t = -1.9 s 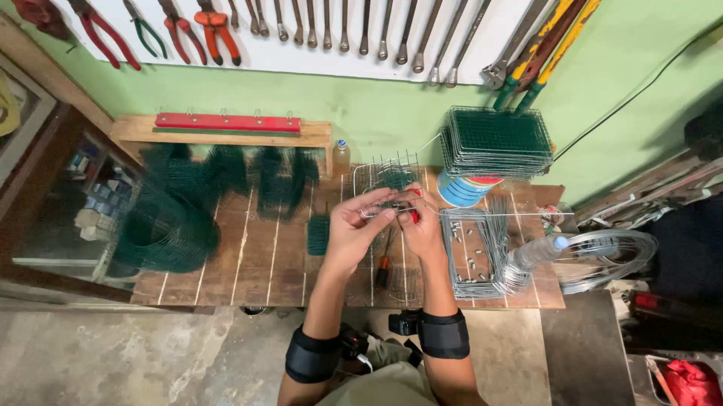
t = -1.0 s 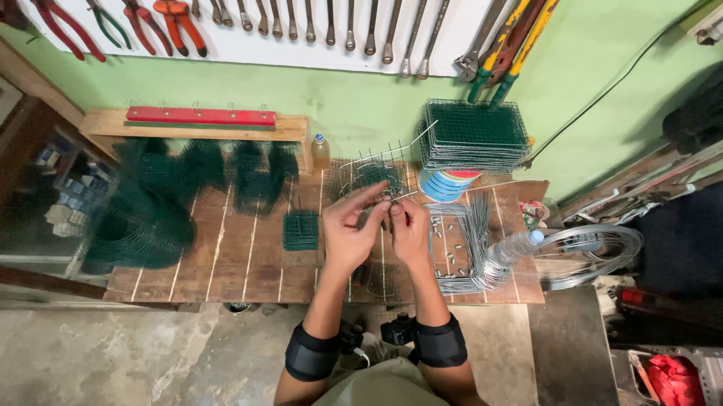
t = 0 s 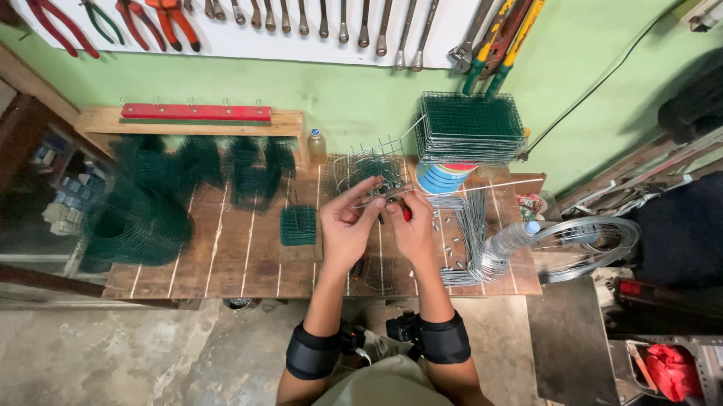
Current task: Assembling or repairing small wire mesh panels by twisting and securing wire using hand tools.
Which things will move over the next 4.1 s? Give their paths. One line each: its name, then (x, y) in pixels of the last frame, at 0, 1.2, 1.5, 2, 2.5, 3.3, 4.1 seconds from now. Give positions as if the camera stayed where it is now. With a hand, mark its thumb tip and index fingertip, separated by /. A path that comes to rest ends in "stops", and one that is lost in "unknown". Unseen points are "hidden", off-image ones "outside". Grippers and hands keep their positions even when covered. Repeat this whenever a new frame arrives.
small wire mesh panel with bent wire frame: (378, 171) (381, 178) (388, 190) (391, 195) (390, 196) (390, 192) (394, 188)
red-handled pliers: (403, 209) (406, 211) (415, 210) (418, 216) stops
left hand: (380, 203)/(375, 177) (377, 203)/(372, 174) (386, 206)/(384, 178) (390, 210)/(389, 183) (389, 211)/(387, 184) (392, 211)/(389, 183) (396, 210)/(392, 188)
right hand: (385, 203)/(389, 197) (387, 205)/(393, 200) (390, 214)/(403, 197) (393, 217)/(407, 206) (391, 221)/(400, 206) (395, 217)/(405, 207) (403, 213)/(405, 204)

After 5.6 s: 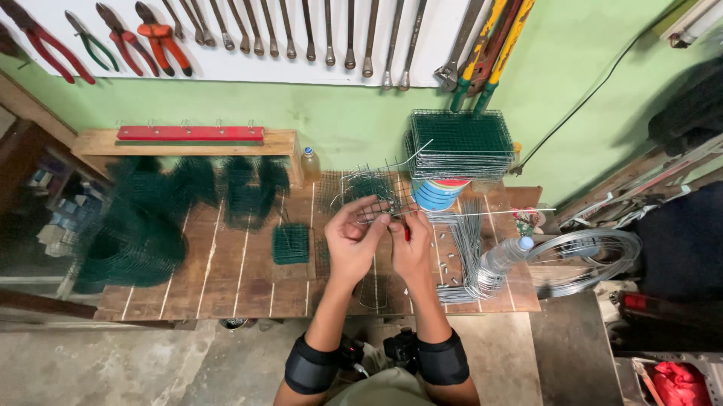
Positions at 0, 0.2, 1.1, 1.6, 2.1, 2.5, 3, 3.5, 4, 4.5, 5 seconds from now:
small wire mesh panel with bent wire frame: (375, 195) (375, 193) (376, 193) (373, 180) (358, 180) (356, 178) (327, 168) (291, 165) (297, 163) (296, 167) (286, 175)
red-handled pliers: (406, 230) (405, 229) (403, 220) (402, 215) (410, 213) (403, 210) (375, 199) (334, 197) (332, 199) (335, 201) (325, 211)
left hand: (383, 219)/(375, 197) (381, 218)/(374, 197) (386, 215)/(383, 199) (376, 211)/(367, 182) (359, 211)/(351, 183) (348, 212)/(339, 180) (316, 206)/(316, 176) (283, 201)/(281, 173) (286, 199)/(284, 172) (284, 200)/(282, 174) (273, 210)/(268, 182)
right hand: (392, 220)/(396, 219) (392, 221)/(394, 220) (397, 214)/(384, 224) (389, 207)/(393, 211) (397, 204)/(396, 195) (393, 196)/(388, 200) (365, 184)/(359, 185) (328, 177)/(323, 177) (332, 179)/(325, 176) (331, 186)/(326, 182) (319, 197)/(311, 192)

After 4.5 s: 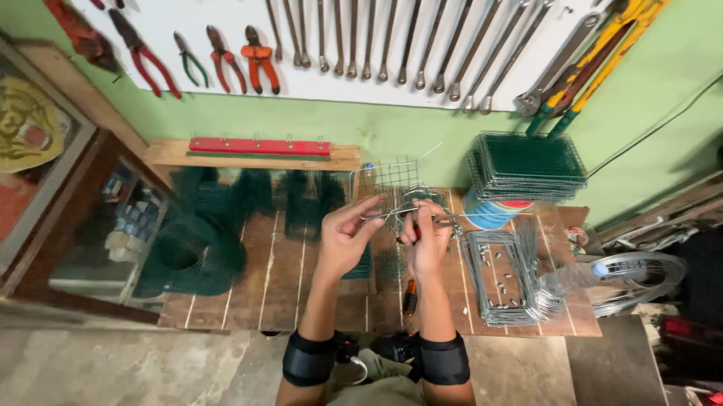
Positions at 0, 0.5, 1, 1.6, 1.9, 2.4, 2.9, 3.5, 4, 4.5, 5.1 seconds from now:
small wire mesh panel with bent wire frame: (392, 189) (383, 197) (375, 205) (381, 204) (383, 201) (389, 202) (392, 203) (378, 209) (370, 201) stops
red-handled pliers: (429, 224) (420, 234) (419, 240) (411, 246) (414, 245) (417, 248) (420, 248) (415, 248) (404, 246) (399, 246) (406, 239)
left hand: (380, 222)/(379, 196) (370, 232)/(367, 204) (360, 229)/(362, 210) (368, 232)/(368, 206) (375, 237)/(369, 202) (378, 235)/(374, 205) (377, 229)/(371, 203) (370, 228)/(365, 210) (372, 235)/(358, 199) (369, 233)/(352, 194) (374, 222)/(354, 191)
right hand: (427, 209)/(420, 205) (414, 219)/(406, 214) (407, 225)/(399, 220) (411, 225)/(403, 221) (414, 225)/(406, 221) (419, 231)/(413, 222) (415, 231)/(407, 223) (405, 235)/(397, 228) (398, 228)/(385, 226) stops

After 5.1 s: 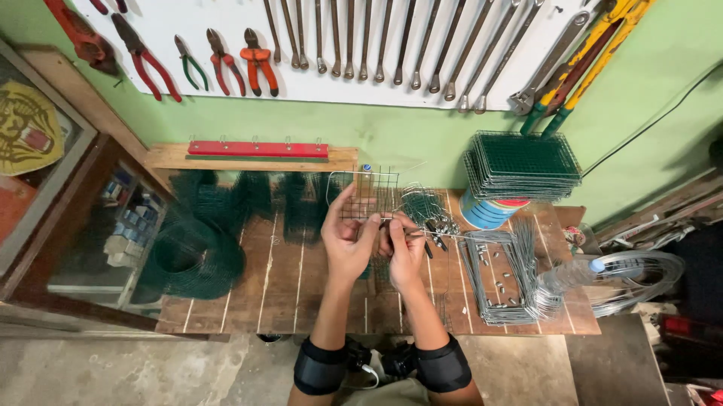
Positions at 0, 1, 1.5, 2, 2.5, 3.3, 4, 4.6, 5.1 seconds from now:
small wire mesh panel with bent wire frame: (371, 195) (416, 182) (439, 175) (448, 182) (432, 190) (393, 201) (396, 186) stops
red-handled pliers: (406, 233) (454, 228) (476, 221) (486, 220) (473, 218) (427, 223) (430, 219) (433, 221) (427, 224)
left hand: (374, 217)/(354, 186) (422, 205)/(405, 175) (454, 198)/(437, 167) (460, 204)/(450, 177) (442, 211)/(431, 185) (371, 212)/(359, 211) (371, 211)/(368, 187) (379, 218)/(379, 194) (372, 211)/(370, 201)
right hand: (396, 222)/(380, 219) (432, 213)/(426, 207) (457, 206)/(453, 197) (469, 204)/(468, 203) (453, 205)/(454, 210) (409, 210)/(412, 193) (416, 204)/(414, 210) (417, 204)/(414, 213) (409, 208)/(407, 217)

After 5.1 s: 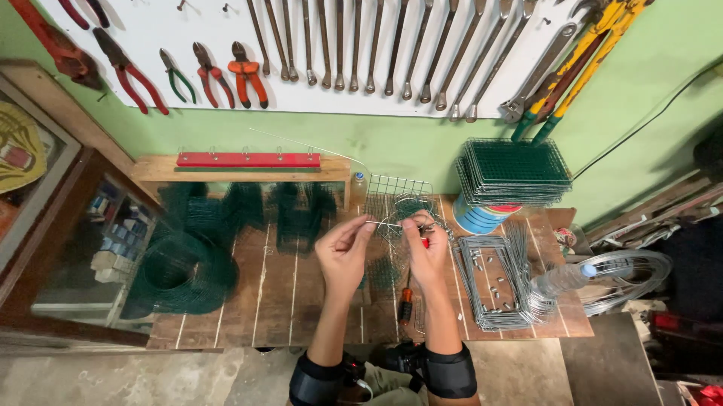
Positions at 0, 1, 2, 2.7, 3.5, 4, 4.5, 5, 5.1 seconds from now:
small wire mesh panel with bent wire frame: (398, 202) (400, 201) (398, 203) (381, 205) (381, 212) (368, 215) stops
red-handled pliers: (426, 238) (426, 238) (424, 238) (408, 241) (400, 242) (396, 250) (401, 253) stops
left hand: (370, 227)/(367, 216) (372, 226)/(373, 214) (377, 234)/(374, 213) (359, 225)/(353, 215) (366, 245)/(362, 218) (363, 237)/(361, 225) (366, 235)/(363, 218) stops
right hand: (406, 222)/(405, 231) (408, 220)/(408, 229) (407, 220)/(403, 229) (388, 225)/(389, 238) (386, 232)/(385, 244) (377, 237)/(375, 243) (374, 250)/(374, 239) (378, 239)/(379, 238) (380, 237)/(380, 241)

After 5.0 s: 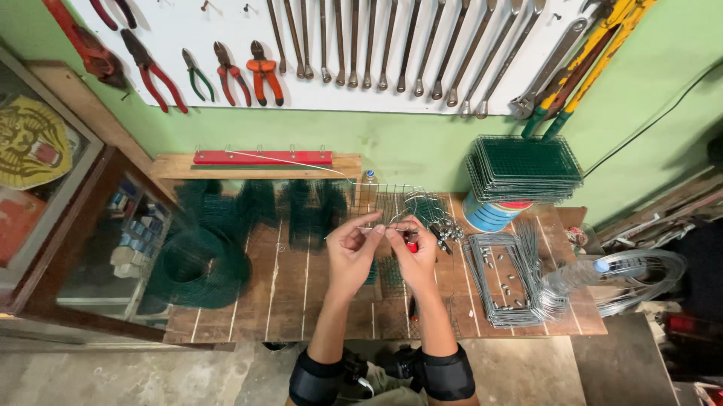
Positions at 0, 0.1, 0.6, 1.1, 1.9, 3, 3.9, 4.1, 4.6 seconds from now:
small wire mesh panel with bent wire frame: (382, 206) (382, 207) (384, 208) (383, 216) (410, 231) (471, 241) (482, 224) (488, 225) (516, 224)
red-handled pliers: (411, 244) (413, 245) (413, 242) (426, 237) (445, 241) (509, 241) (518, 231) (528, 231) (568, 221)
left hand: (381, 229)/(381, 213) (383, 230)/(382, 212) (384, 234)/(382, 214) (378, 238)/(370, 205) (391, 234)/(365, 194) (454, 215)/(446, 206) (466, 208)/(460, 204) (473, 211)/(467, 199) (487, 219)/(487, 210)
right hand: (389, 232)/(390, 232) (390, 231)/(391, 234) (393, 229)/(399, 233) (407, 226)/(405, 227) (428, 238)/(425, 233) (489, 227)/(483, 227) (498, 218)/(498, 218) (506, 216)/(506, 220) (552, 206)/(550, 215)

